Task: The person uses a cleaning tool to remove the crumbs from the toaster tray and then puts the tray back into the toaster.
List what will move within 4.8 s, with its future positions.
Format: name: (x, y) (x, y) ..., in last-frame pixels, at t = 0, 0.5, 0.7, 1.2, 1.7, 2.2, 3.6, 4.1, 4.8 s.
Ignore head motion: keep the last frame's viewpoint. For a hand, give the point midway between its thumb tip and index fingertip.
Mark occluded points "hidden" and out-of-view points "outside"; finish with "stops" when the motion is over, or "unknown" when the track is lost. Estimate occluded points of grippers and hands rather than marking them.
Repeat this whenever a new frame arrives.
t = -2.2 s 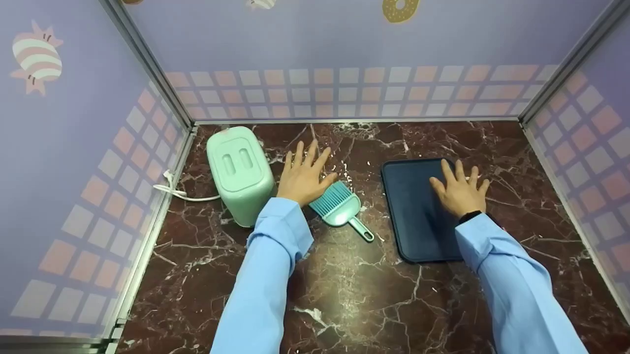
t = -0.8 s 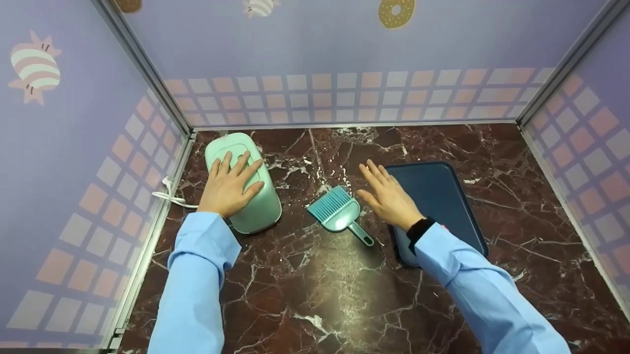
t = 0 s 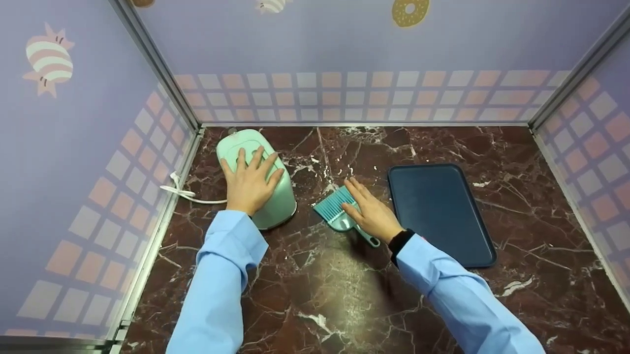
mint green toaster: (257, 179) (260, 179) (261, 179) (261, 180) (261, 180) (261, 180) (280, 178) hidden hidden
left hand: (276, 158) (280, 154) (282, 152) (283, 151) (282, 151) (283, 151) (309, 153) unknown
right hand: (340, 188) (332, 180) (326, 181) (310, 187) (305, 194) (303, 196) (323, 187) stops

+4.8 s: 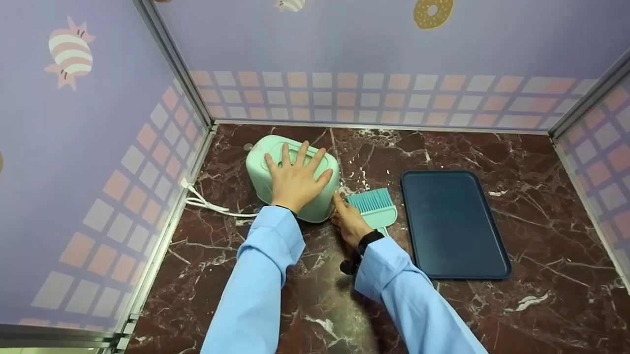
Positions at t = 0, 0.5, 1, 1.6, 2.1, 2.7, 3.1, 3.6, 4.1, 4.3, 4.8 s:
right hand: (331, 192) (331, 193) (333, 194) (333, 194) (331, 195) (330, 195) (333, 198) (337, 197) (335, 205) (338, 206) (343, 208)

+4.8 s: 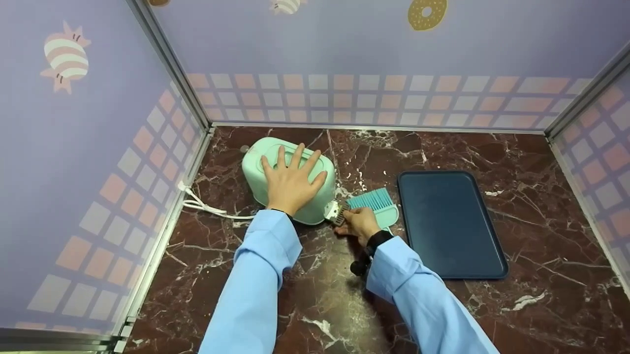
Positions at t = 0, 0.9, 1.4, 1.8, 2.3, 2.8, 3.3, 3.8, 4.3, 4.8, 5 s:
metal crumb tray: (334, 211) (337, 212) (337, 213) (340, 214) (343, 215) (347, 216) (351, 218) (354, 218) (358, 218) (362, 218) (367, 217)
right hand: (339, 209) (346, 212) (348, 213) (352, 213) (358, 216) (363, 219) (369, 221) (373, 222) (381, 224) (389, 225) (393, 224)

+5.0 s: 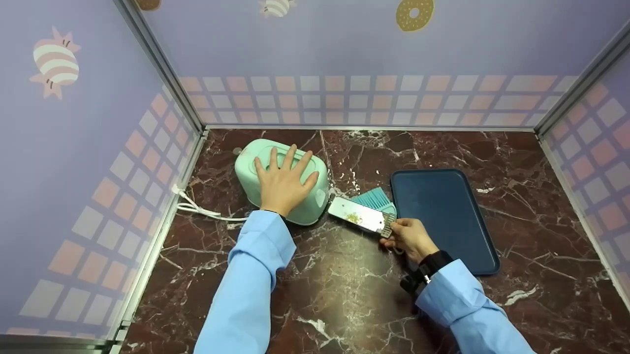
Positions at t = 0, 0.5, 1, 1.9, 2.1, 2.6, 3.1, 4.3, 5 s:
metal crumb tray: (360, 216) (370, 212) (373, 208) (374, 197) (374, 197) (370, 196) (369, 196) (370, 193) (374, 194)
right hand: (386, 223) (393, 218) (397, 215) (397, 207) (397, 206) (393, 207) stops

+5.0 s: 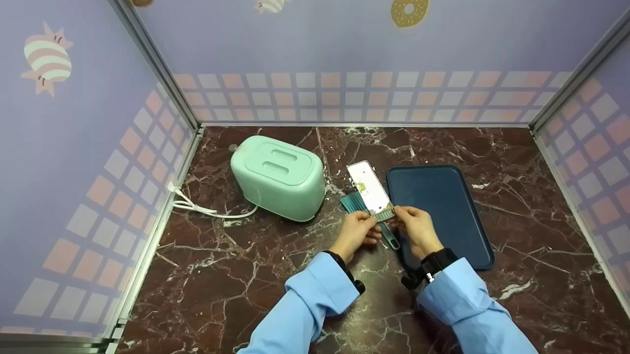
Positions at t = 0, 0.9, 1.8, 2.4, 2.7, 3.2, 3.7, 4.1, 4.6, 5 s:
metal crumb tray: (370, 190) (378, 187) (384, 192) (386, 196) (387, 195) (383, 193) (379, 191) stops
teal hand brush: (360, 207) (360, 207) (360, 207) (360, 207) (360, 207) (360, 207) (372, 217) stops
left hand: (373, 215) (360, 205) (355, 201) (353, 198) (352, 195) (347, 191) (344, 190) stops
right hand: (389, 205) (373, 214) (364, 217) (359, 218) (360, 218) (377, 218) (384, 225) (383, 229) stops

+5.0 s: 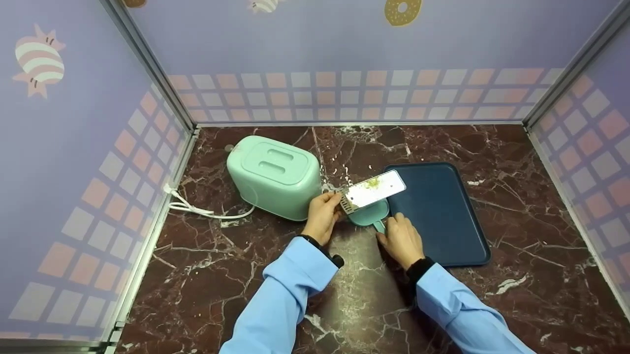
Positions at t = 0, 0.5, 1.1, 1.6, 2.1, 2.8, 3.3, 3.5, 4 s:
teal hand brush: (368, 213) (367, 214) (366, 214) (364, 214) (371, 213) (392, 212) (415, 209) (429, 209) (454, 214)
right hand: (380, 229) (381, 229) (378, 227) (377, 218) (392, 205) (421, 196) (447, 195) (461, 194) (489, 198)

